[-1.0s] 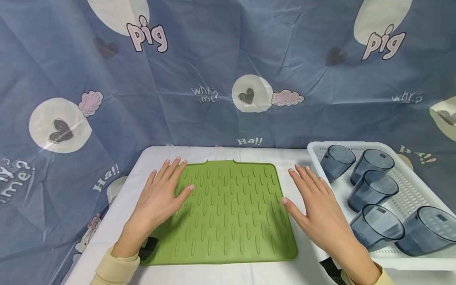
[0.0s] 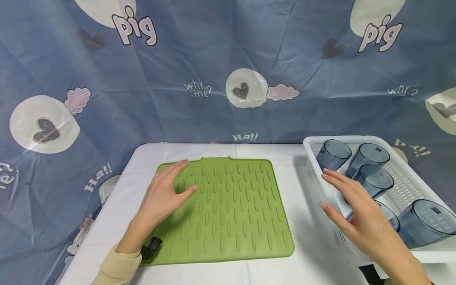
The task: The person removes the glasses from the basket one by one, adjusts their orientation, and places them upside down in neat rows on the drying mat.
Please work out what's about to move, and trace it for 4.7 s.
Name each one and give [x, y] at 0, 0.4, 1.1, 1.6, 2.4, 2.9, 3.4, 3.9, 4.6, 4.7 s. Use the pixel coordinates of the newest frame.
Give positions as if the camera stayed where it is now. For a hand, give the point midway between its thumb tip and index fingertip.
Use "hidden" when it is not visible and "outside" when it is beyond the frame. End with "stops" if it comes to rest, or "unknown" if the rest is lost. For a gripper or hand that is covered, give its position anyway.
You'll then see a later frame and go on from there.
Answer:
translucent blue drinking glass: [376, 220] [376, 220] [376, 220] [376, 220] [373, 221] [372, 221] [372, 220] [376, 213] [385, 204] [386, 202]
left hand: [189, 175] [195, 177] [210, 184] [217, 187] [222, 193] [222, 193] [223, 194] [226, 195] stops
right hand: [317, 192] [334, 198] [360, 201] [367, 201] [364, 214] [363, 215] [362, 213] [369, 204] [384, 192] [387, 190]

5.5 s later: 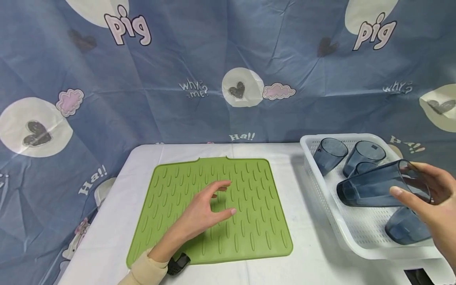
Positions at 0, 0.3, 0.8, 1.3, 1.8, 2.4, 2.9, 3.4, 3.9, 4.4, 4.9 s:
translucent blue drinking glass: [382, 185] [366, 183] [347, 182] [332, 182] [318, 183] [301, 186] [288, 190] [279, 192] [278, 193] [274, 192] [267, 190]
left hand: [229, 196] [233, 194] [243, 190] [247, 192] [250, 192] [253, 191] [258, 192] [257, 195] [257, 197] [253, 196] [245, 193]
right hand: [396, 175] [380, 175] [363, 175] [348, 178] [336, 178] [318, 179] [306, 182] [296, 184] [295, 185] [290, 184] [284, 183]

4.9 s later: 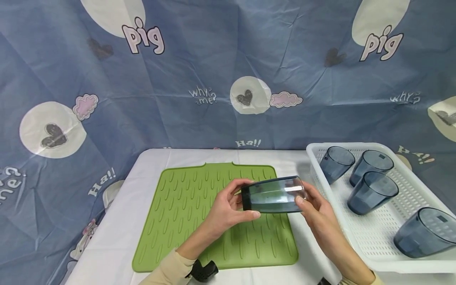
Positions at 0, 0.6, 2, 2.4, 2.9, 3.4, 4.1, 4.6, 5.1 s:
translucent blue drinking glass: [274, 196] [264, 196] [210, 184] [198, 180] [183, 176] [176, 173] stops
left hand: [251, 198] [242, 196] [191, 180] [180, 175] [171, 168] [169, 162] [169, 156] stops
right hand: [291, 189] [290, 189] [287, 191] [287, 191] [283, 194] stops

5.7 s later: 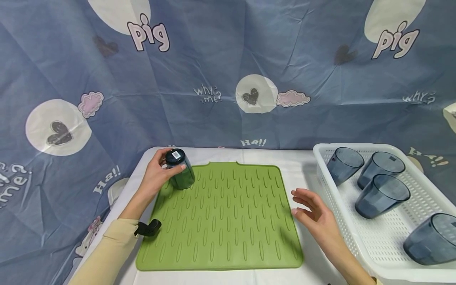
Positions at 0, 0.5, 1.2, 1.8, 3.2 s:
left hand: [173, 157] [171, 156] [164, 154] [182, 159] [217, 187]
right hand: [290, 199] [290, 201] [288, 202] [291, 205] [372, 198]

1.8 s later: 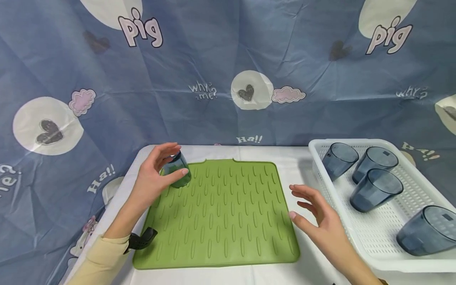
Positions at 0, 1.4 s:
left hand: [177, 158] [214, 185]
right hand: [287, 201] [366, 193]

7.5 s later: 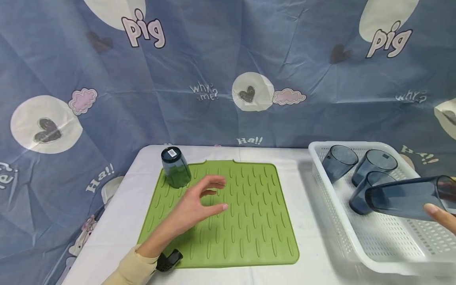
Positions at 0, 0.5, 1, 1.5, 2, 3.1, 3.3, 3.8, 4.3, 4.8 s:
translucent blue drinking glass: hidden [400, 194] [380, 194] [357, 196] [340, 195] [307, 202] [301, 203] [295, 205] stops
left hand: [223, 193] [232, 192] [240, 193] [246, 194] [253, 197] [271, 202] stops

